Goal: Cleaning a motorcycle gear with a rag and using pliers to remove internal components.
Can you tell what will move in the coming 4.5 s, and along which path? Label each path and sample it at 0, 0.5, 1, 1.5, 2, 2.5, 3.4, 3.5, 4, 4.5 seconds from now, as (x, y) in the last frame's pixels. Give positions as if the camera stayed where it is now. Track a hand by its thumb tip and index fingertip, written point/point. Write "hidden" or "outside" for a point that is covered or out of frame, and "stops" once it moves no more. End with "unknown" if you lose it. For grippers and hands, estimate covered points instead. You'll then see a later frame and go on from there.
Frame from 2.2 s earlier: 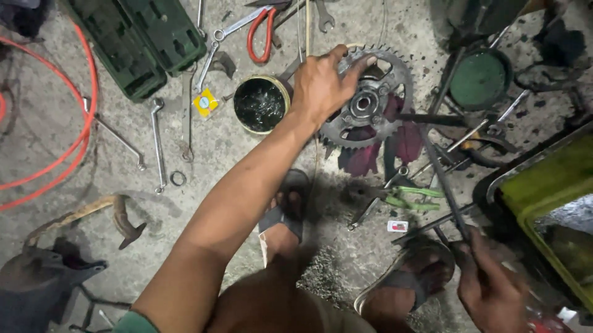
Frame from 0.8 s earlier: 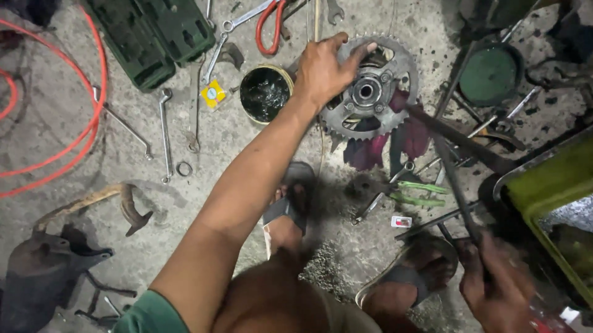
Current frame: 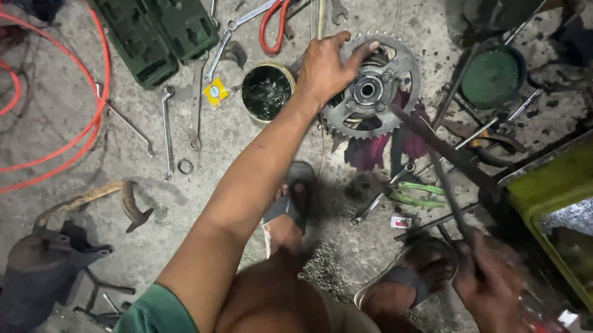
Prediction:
toothed metal sprocket with hub: (369, 87) (370, 84) (371, 82) (370, 83) (368, 79) (370, 79) (367, 75) (368, 78) (373, 83) (378, 58)
black T-handle wrench: (448, 190) (443, 174) (440, 186) (435, 174) (451, 183) (439, 171) (441, 152) (439, 155) (453, 130) (442, 143)
left hand: (372, 46)/(349, 36) (367, 44)/(347, 32) (372, 41)/(350, 33) (370, 40)/(349, 43) (370, 34)/(347, 32) (370, 32)/(344, 32) (371, 30)/(343, 28) (372, 32)/(343, 30) (360, 45)/(341, 49) (347, 27)/(332, 36)
right hand: (470, 250)/(475, 231) (472, 249)/(478, 224) (468, 245)/(474, 224) (463, 242)/(469, 215) (466, 240)/(474, 222) (459, 237)/(466, 216) (465, 225)/(473, 201) (463, 225)/(474, 199) (470, 209)/(483, 183) (449, 188)/(456, 162)

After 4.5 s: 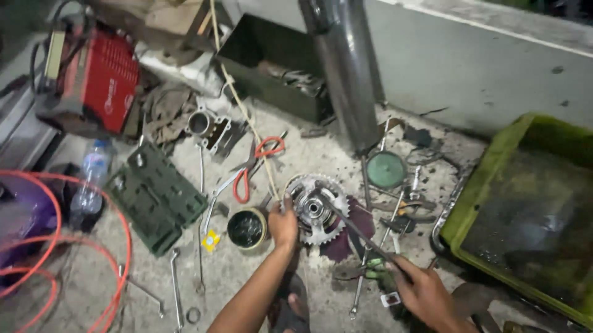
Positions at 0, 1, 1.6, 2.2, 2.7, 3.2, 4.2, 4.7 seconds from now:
toothed metal sprocket with hub: (314, 208) (280, 227) (279, 230) (292, 230) (295, 229) (285, 231) (272, 236) (267, 237)
black T-handle wrench: (372, 247) (373, 251) (378, 250) (381, 255) (382, 251) (381, 246) (372, 233) (357, 223)
right hand: (396, 279)/(389, 257) (414, 297)/(410, 277) (417, 297)/(413, 279) (410, 297)/(410, 279) (418, 300)/(417, 280) (414, 295)/(412, 276) (411, 278)/(407, 261) (396, 266)/(390, 246)

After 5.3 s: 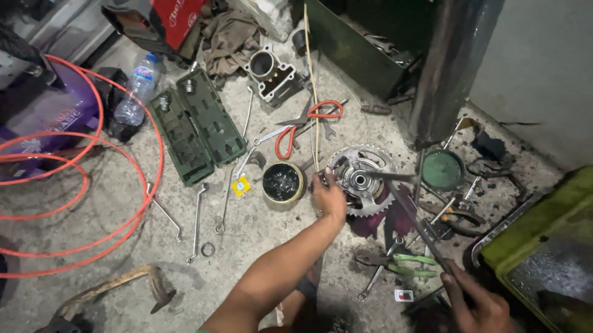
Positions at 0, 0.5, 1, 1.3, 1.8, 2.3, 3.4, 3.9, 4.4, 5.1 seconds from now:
toothed metal sprocket with hub: (361, 179) (365, 180) (369, 186) (369, 186) (369, 186) (351, 185) (356, 190) (356, 189) (367, 180) (372, 185)
black T-handle wrench: (421, 229) (418, 245) (466, 222) (472, 230) (421, 223) (422, 213) (415, 212) (417, 217) (440, 216) (413, 222)
left hand: (327, 170)/(328, 175) (328, 173)/(321, 175) (336, 189)/(317, 187) (417, 182)/(420, 166) (371, 162)/(367, 153) (341, 160)/(343, 155) (344, 156)/(344, 151) (339, 155)/(341, 152) (327, 164)/(326, 159) (324, 176)/(323, 170)
right hand: (448, 284)/(450, 266) (453, 300)/(456, 282) (476, 283)/(476, 277) (483, 292)/(483, 278) (436, 277)/(438, 262) (444, 271)/(447, 251) (449, 271)/(450, 249) (441, 270)/(446, 255) (438, 270)/(442, 258) (434, 275)/(438, 252)

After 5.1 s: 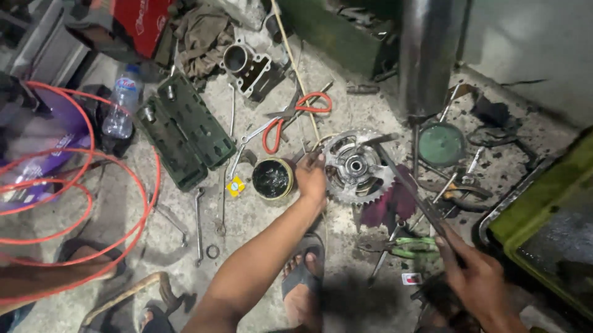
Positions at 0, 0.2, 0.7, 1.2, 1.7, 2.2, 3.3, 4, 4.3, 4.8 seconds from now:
toothed metal sprocket with hub: (357, 167) (352, 171) (372, 165) (359, 155) (363, 162) (374, 163) (381, 157) (386, 159) (388, 158) (391, 152)
black T-handle wrench: (416, 199) (435, 210) (481, 188) stops
green-handled pliers: (397, 247) (397, 247) (397, 247) (397, 247) (400, 253) (408, 212) (401, 192) (398, 191) stops
left hand: (322, 158)/(320, 152) (321, 158)/(319, 150) (325, 169)/(320, 156) (320, 164)/(314, 152) (336, 150)/(320, 146) (339, 157)/(330, 152) (339, 149)/(331, 150) (341, 149)/(335, 154) stops
right hand: (441, 251)/(445, 227) (454, 269)/(457, 253) (437, 258)/(452, 231) unknown

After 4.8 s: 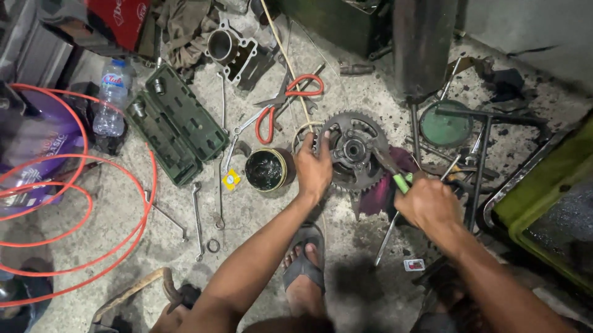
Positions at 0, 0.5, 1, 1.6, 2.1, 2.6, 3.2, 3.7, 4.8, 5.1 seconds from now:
green-handled pliers: (396, 174) (397, 173) (406, 165) (400, 165) (401, 168) (399, 168) (403, 170) stops
left hand: (333, 137)/(328, 145) (326, 139)/(322, 144) (319, 141)/(317, 144) (324, 143)/(320, 147) (324, 146)/(319, 147) (331, 144)/(330, 153) (328, 145)/(327, 151) stops
right hand: (399, 200)/(419, 197) (403, 197)/(409, 191) (408, 190)/(426, 181) (407, 188)/(422, 165) (412, 193)/(410, 160) (412, 193)/(411, 155) (410, 187)/(413, 164) stops

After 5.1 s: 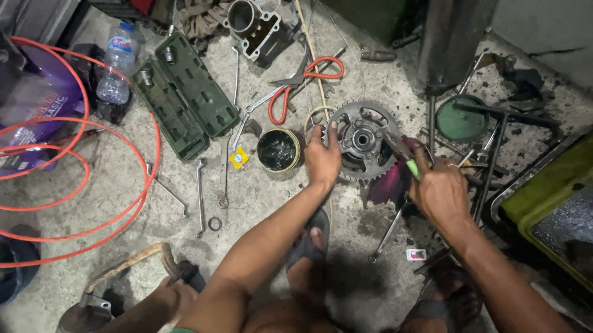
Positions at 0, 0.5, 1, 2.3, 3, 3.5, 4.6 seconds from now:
green-handled pliers: (409, 159) (409, 158) (413, 157) (422, 161) (412, 145) (411, 151) (428, 154)
left hand: (335, 127)/(332, 135) (332, 128)/(330, 136) (341, 123)/(339, 134) (326, 123)/(322, 129) (330, 126)/(329, 130) (340, 127)/(339, 136) (348, 126)/(345, 136)
right hand: (416, 179)/(416, 150) (423, 172)/(418, 143) (419, 176)/(431, 177) (431, 182)/(437, 154) (436, 159)/(434, 139) (422, 152)/(432, 152) (452, 163)/(461, 182)

